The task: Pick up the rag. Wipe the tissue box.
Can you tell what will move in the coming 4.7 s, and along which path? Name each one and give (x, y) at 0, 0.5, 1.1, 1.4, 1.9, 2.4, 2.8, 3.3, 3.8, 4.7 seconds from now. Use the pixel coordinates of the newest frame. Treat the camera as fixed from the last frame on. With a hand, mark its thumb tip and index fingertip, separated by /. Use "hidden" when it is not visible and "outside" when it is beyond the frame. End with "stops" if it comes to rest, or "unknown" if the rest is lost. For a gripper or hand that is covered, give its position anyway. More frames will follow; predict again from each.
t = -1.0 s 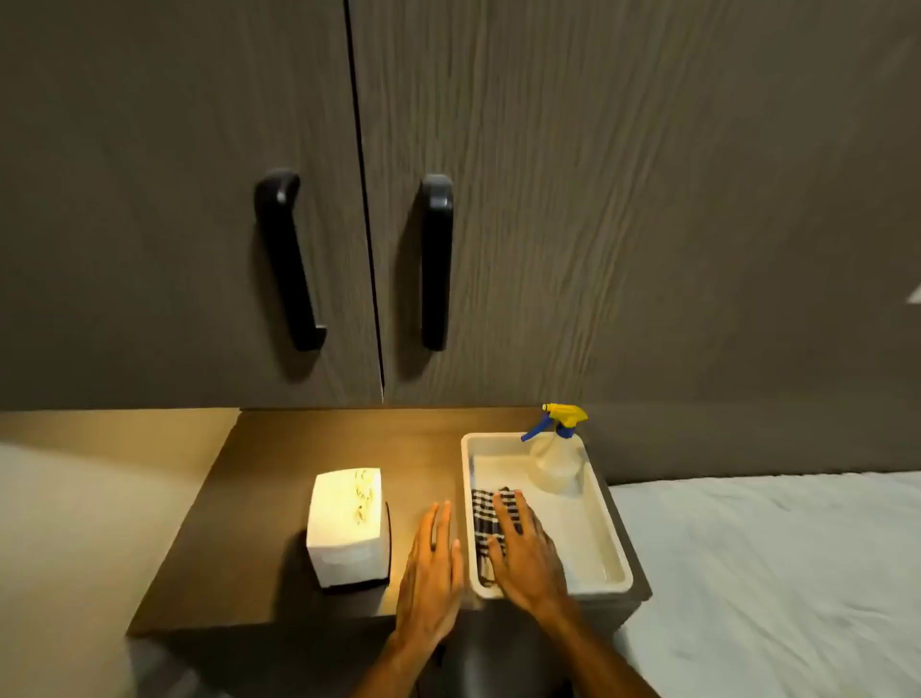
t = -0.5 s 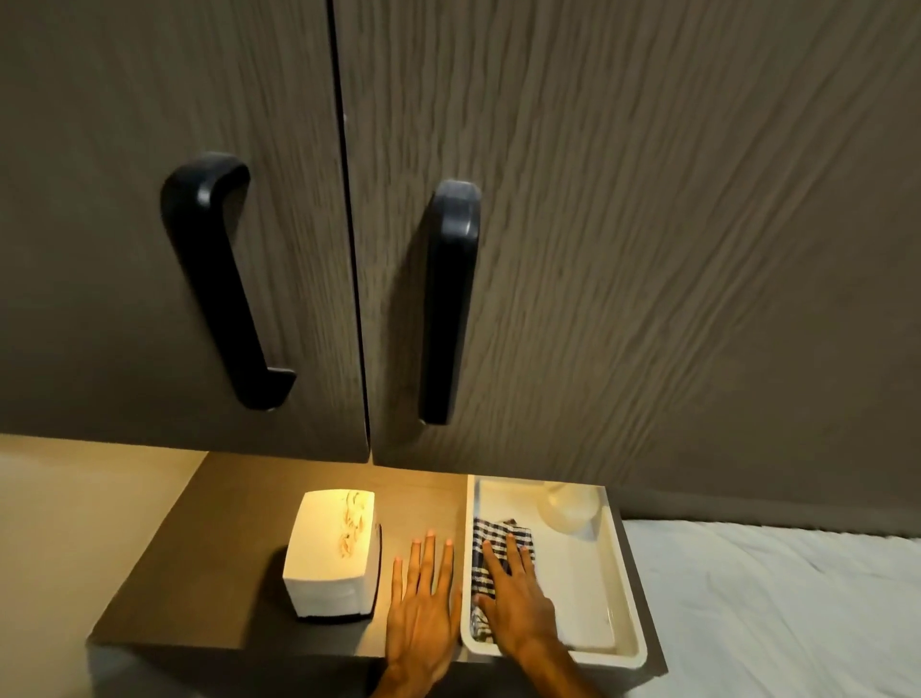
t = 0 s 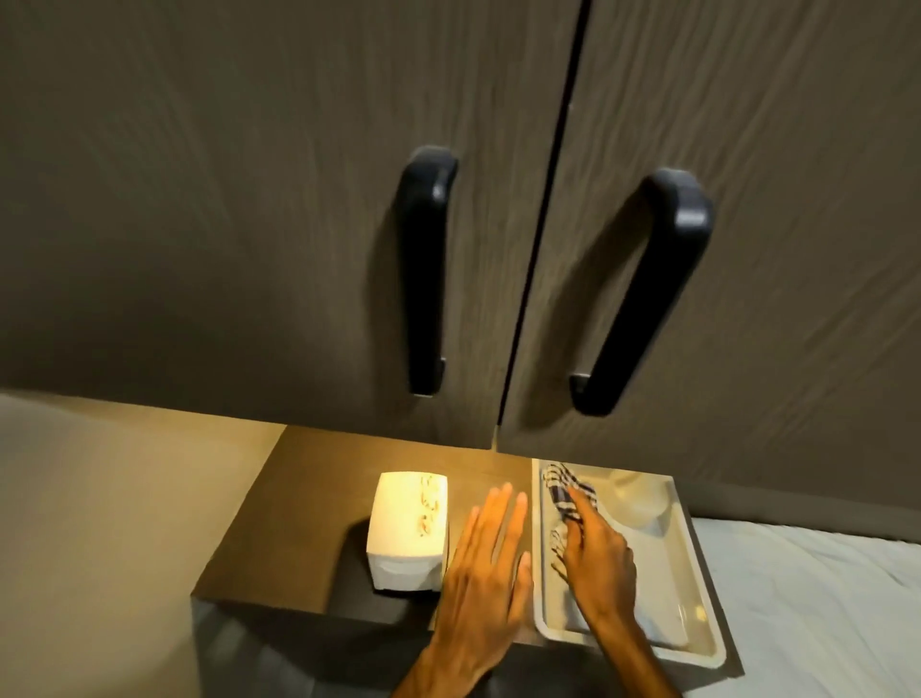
black-and-white checkered rag: (568, 511) (406, 485) (408, 481) (416, 498) (417, 493) (416, 488) (417, 493) (418, 491) (421, 488) (488, 531)
left hand: (522, 554)/(516, 500) (398, 502)/(388, 464) (399, 495)/(391, 453) (405, 501)/(392, 456) (407, 502)/(393, 457) (402, 498)/(395, 456) (404, 503)/(392, 458) (402, 500)/(394, 458) (401, 499)/(392, 459) (406, 478)/(404, 444)
right hand: (557, 517)/(566, 515) (388, 509)/(411, 470) (383, 500)/(405, 454) (395, 533)/(424, 487) (391, 523)/(419, 476) (392, 516)/(413, 470) (386, 530)/(416, 483) (385, 520)/(413, 478) (379, 508)/(408, 460) (504, 517)/(502, 511)

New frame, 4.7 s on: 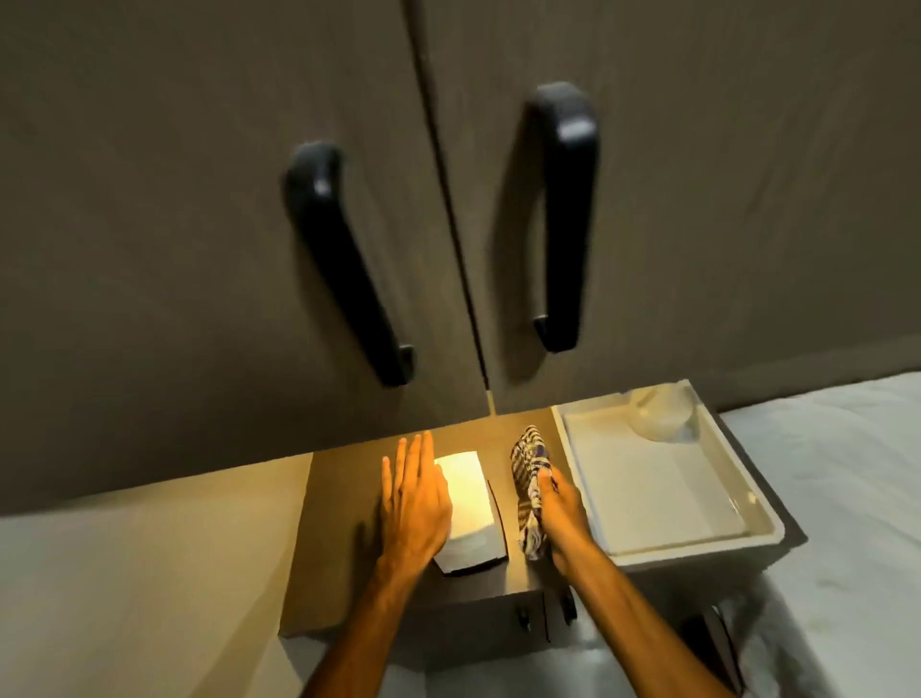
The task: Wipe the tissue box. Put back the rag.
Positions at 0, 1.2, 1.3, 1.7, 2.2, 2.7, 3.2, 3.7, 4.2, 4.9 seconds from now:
black-and-white checkered rag: (530, 489) (474, 451) (485, 452) (474, 448) (475, 446) (479, 448) (481, 452) (490, 457) (636, 435) (615, 480)
left hand: (435, 467)/(423, 436) (478, 461)/(438, 445) (479, 463)/(443, 441) (477, 460)/(446, 437) (468, 465)/(441, 439) (472, 464)/(440, 438) (473, 465)/(438, 438) (465, 465)/(438, 442) (549, 465)/(539, 422) (572, 513)/(542, 484)
right hand: (540, 472)/(537, 466) (486, 447)/(474, 440) (494, 463)/(479, 461) (490, 453)/(479, 448) (488, 448)/(476, 443) (492, 451)/(477, 450) (494, 459)/(480, 458) (498, 468)/(485, 467) (641, 449)/(639, 436) (613, 543)/(605, 491)

